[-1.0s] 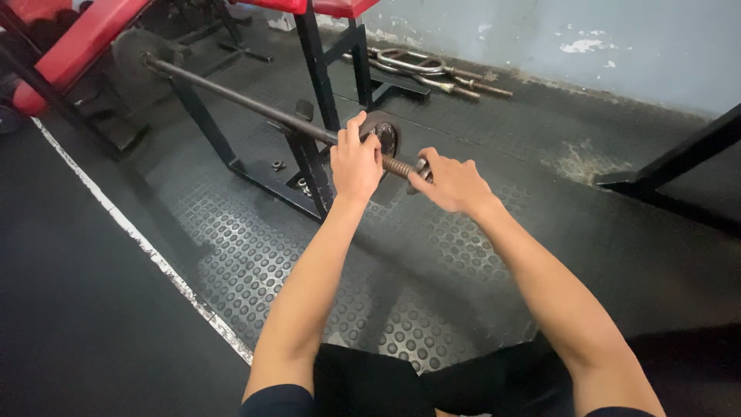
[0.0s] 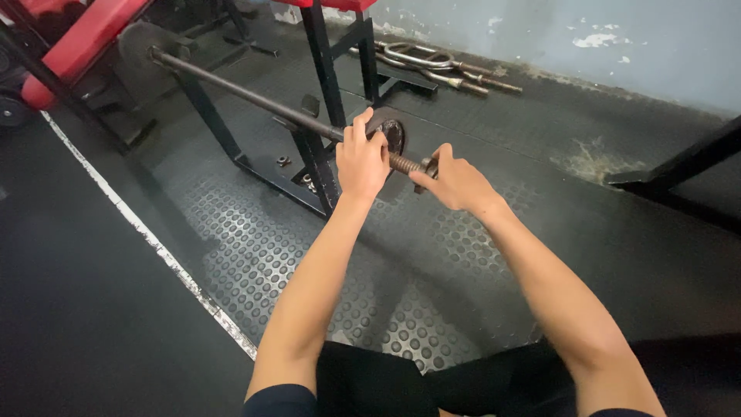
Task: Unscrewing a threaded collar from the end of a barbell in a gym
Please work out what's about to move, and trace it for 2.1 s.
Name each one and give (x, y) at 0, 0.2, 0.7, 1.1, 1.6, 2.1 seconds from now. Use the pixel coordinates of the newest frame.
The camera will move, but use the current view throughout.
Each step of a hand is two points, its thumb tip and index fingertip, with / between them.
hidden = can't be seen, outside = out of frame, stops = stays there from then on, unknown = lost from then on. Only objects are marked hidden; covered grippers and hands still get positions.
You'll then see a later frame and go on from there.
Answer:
right hand: (411, 171)/(439, 159) (419, 156)/(439, 166) (419, 194)/(413, 159) (421, 165)/(428, 145) (407, 181)/(434, 159) (415, 195)/(429, 150)

